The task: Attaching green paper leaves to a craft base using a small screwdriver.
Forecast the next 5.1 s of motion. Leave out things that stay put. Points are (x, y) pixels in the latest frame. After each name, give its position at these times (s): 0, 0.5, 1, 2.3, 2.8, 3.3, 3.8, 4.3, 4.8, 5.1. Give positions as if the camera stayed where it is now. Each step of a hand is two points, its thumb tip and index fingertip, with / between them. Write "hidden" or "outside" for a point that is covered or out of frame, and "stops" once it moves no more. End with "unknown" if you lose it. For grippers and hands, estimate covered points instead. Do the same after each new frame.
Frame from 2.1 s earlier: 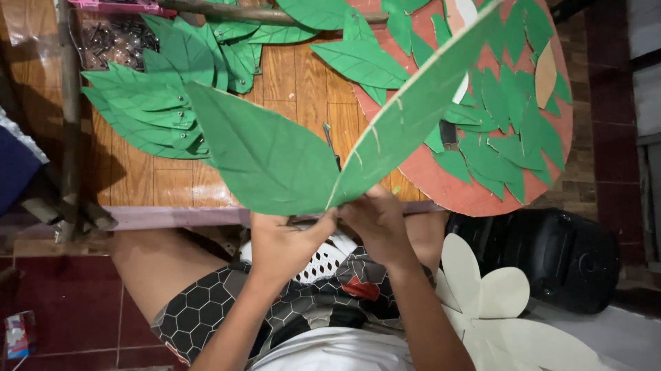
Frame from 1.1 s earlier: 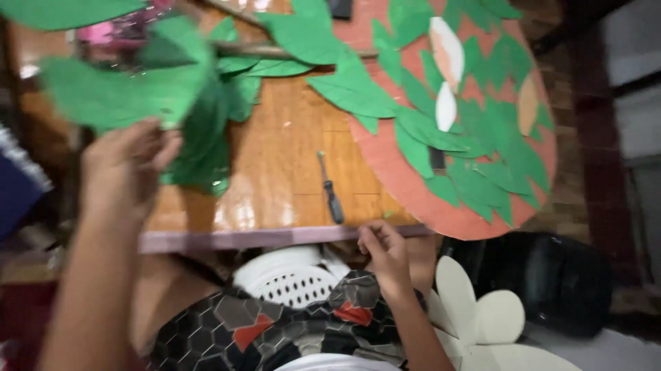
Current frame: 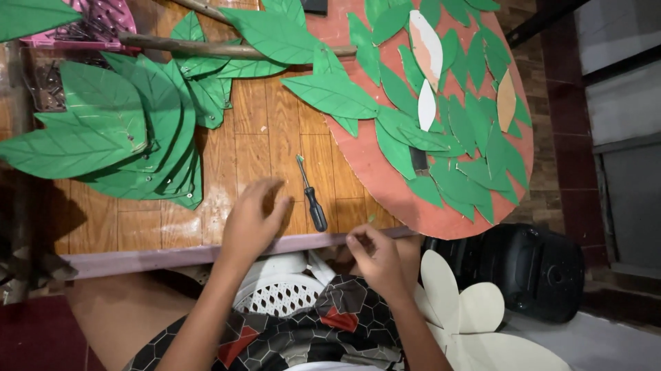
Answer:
green leaf with dark drawn veins: (333, 96) (333, 96) (330, 99) (269, 160) (273, 160) (273, 160) (275, 160) (274, 163) (277, 164) (280, 163)
small green paper leaf: (413, 132) (413, 132) (413, 132) (413, 132) (400, 138) (411, 115) (458, 97) (443, 140) (424, 153) (424, 153)
left hand: (289, 200)/(283, 183) (284, 184)/(277, 168) (284, 182)/(277, 166) (278, 187)/(271, 189) (282, 187)/(272, 190) stops
right hand: (348, 238)/(344, 241) (376, 143)/(375, 133) (351, 119)/(362, 96) (372, 147)/(377, 130) (386, 157)/(401, 121) (397, 141)/(413, 97) (444, 114)/(463, 77) (457, 142)/(466, 124) (456, 134)/(474, 124) (436, 84)/(444, 82)

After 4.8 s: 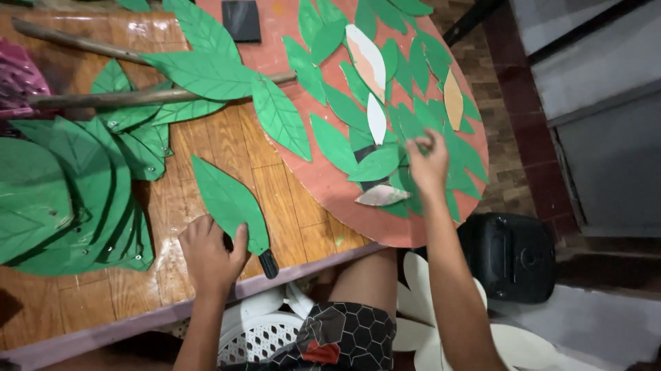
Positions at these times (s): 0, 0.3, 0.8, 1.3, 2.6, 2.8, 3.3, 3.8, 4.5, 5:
green leaf with dark drawn veins: (229, 204) (231, 205) (232, 204) (231, 199) (213, 238) (207, 237) (213, 238) (219, 236) (209, 233) (214, 235)
green leaf with white and pink back: (366, 62) (364, 60) (380, 119) (406, 197) (281, 236) (277, 230) (270, 237) (273, 239) (266, 225) (266, 226)
left hand: (243, 229)/(228, 232) (238, 227)/(224, 233) (235, 227)/(224, 231) (224, 245)/(223, 232) (256, 276)/(224, 246) (251, 275)/(220, 248) (248, 273)/(228, 247) (248, 276)/(230, 247) (254, 278)/(232, 252) (250, 278)/(235, 255)
right hand: (407, 143)/(423, 130) (381, 94)/(389, 91) (435, 107)/(418, 107) (437, 150)/(432, 147) (313, 200)/(320, 181) (282, 252)/(288, 239) (266, 258)/(275, 242) (270, 261)/(277, 246) (266, 252)/(270, 228) (267, 254)/(273, 225)

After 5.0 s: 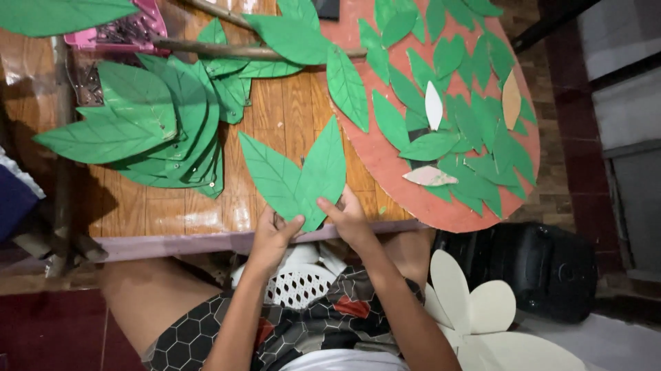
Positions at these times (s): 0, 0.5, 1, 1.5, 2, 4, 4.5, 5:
green leaf with dark drawn veins: (272, 177) (267, 173) (253, 174) (265, 171) stops
green leaf with white and pink back: (322, 173) (318, 172) (301, 166) (305, 176) stops
small black-handled screwdriver: hidden hidden (324, 205) (343, 183) (343, 182) (339, 180) stops
left hand: (298, 220)/(286, 199) (296, 218)/(282, 195) (287, 210)/(269, 194) (294, 211)/(264, 192) (296, 212)/(252, 186) unknown
right hand: (318, 199)/(325, 177) (311, 200)/(316, 184) (305, 208)/(318, 191) (341, 198)/(349, 186) (342, 198)/(352, 186) (334, 187)/(347, 179) stops

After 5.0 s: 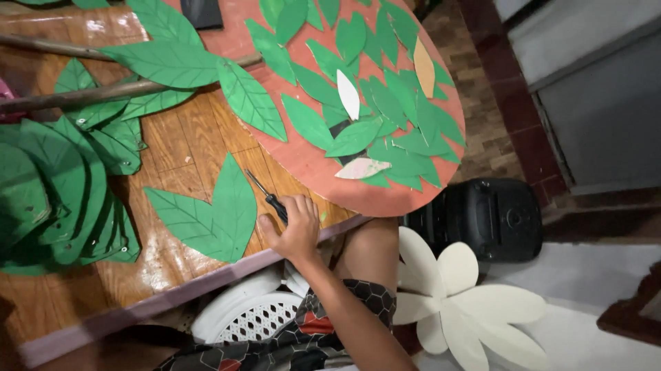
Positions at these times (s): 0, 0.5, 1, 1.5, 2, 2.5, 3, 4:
left hand: (10, 186)/(3, 183) (245, 291)/(246, 282) (239, 282)/(232, 270) (235, 265)/(221, 239) stops
right hand: (259, 218)/(276, 203) (244, 300)/(244, 290) (263, 264)/(269, 267) (237, 246)/(228, 244) (237, 241)/(231, 238) (239, 239)/(231, 235) (235, 242)/(230, 238) (233, 251)/(235, 254)

